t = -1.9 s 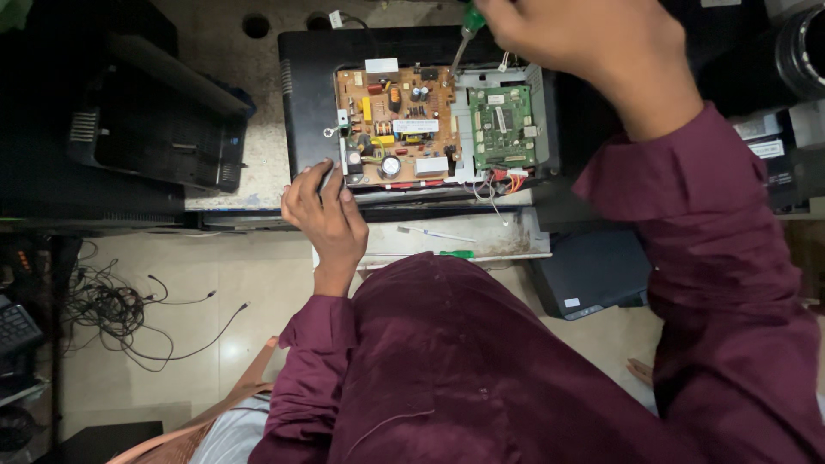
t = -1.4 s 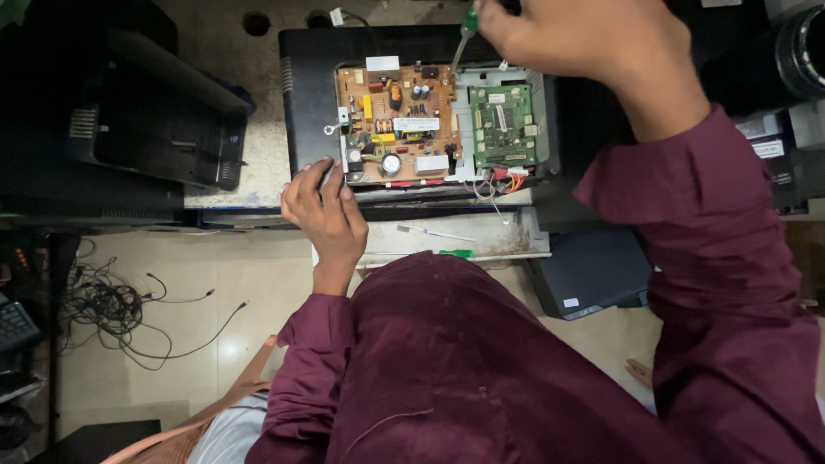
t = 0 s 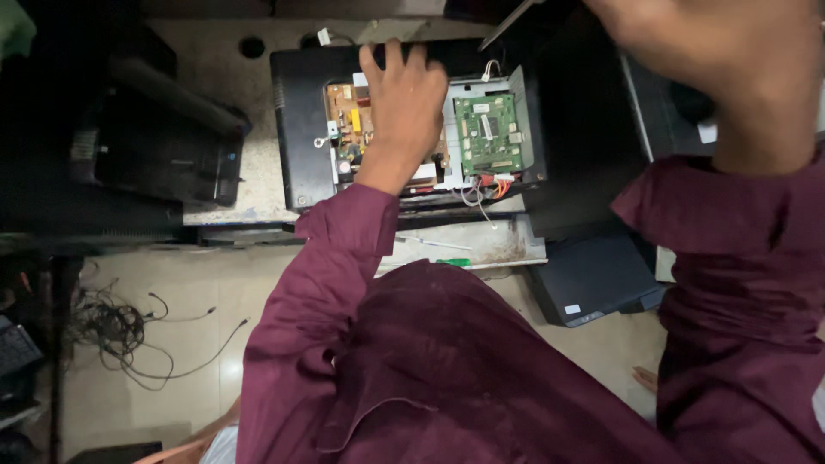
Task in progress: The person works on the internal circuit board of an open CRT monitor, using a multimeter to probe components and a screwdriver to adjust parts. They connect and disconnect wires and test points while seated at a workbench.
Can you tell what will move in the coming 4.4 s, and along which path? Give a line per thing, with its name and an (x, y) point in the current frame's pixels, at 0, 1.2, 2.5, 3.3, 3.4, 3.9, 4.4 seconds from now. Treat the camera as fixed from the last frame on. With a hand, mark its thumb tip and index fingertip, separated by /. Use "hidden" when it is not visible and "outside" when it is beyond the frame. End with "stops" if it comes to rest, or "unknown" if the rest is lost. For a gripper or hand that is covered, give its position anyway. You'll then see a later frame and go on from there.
large green-handled screwdriver: (518, 13) (601, 36) (595, 13) (573, 12) (572, 11) (574, 14) (581, 19)
left hand: (424, 94)/(430, 79) (412, 87)/(402, 82) (448, 120)/(443, 80) stops
right hand: (608, 22)/(628, 4) (699, 39)/(695, 19) (651, 15)/outside (614, 1)/outside (613, 1)/outside (617, 1)/outside (623, 10)/outside

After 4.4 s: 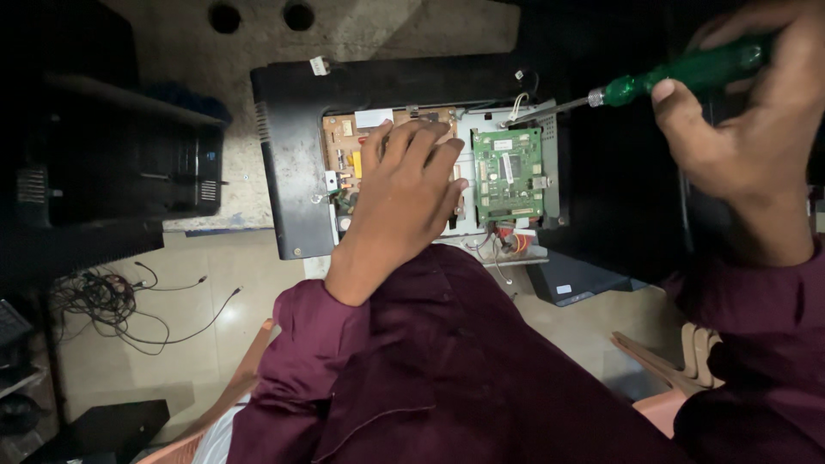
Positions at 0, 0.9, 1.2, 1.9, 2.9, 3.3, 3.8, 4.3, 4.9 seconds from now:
large green-handled screwdriver: (621, 92) (654, 145) (676, 148) (665, 230) (597, 101) (544, 68) (582, 70) (533, 82) (654, 86)
left hand: (462, 185)/(459, 145) (510, 185)/(507, 138) (455, 218)/(471, 196) (239, 194)/(236, 187) (244, 191)/(238, 193) (211, 156)/(207, 154) (471, 180)/(462, 136) (471, 183)/(471, 158) (441, 160)/(443, 125)
right hand: (671, 90)/(734, 51) (716, 168)/(763, 137) (754, 172)/(739, 170) (741, 253)/(747, 241) (667, 141)/(711, 104) (610, 75)/(632, 67) (667, 79)/(682, 86) (586, 79)/(599, 76) (713, 131)/(728, 118)

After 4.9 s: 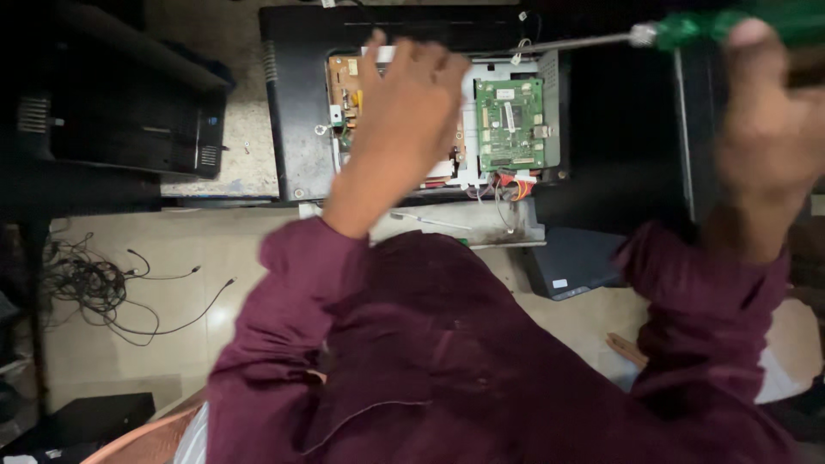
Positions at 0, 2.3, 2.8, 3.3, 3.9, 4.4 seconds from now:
large green-handled screwdriver: (670, 32) (673, 286) (460, 231) (436, 234) stops
right hand: (728, 74)/(744, 62) (703, 308)/(761, 311) (474, 231)/(485, 222) (456, 247)/(454, 236) (463, 240)/(462, 231) (464, 243)/(463, 234)

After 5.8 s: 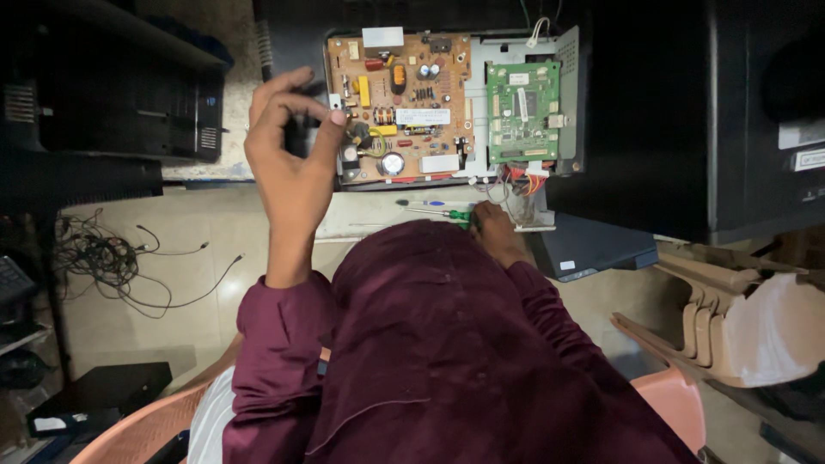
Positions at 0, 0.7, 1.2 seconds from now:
green ground wire with ring terminal: (349, 122) (336, 151) (339, 152)
left hand: (341, 116)/(326, 118) (325, 174)/(317, 179) (330, 169)/(323, 177)

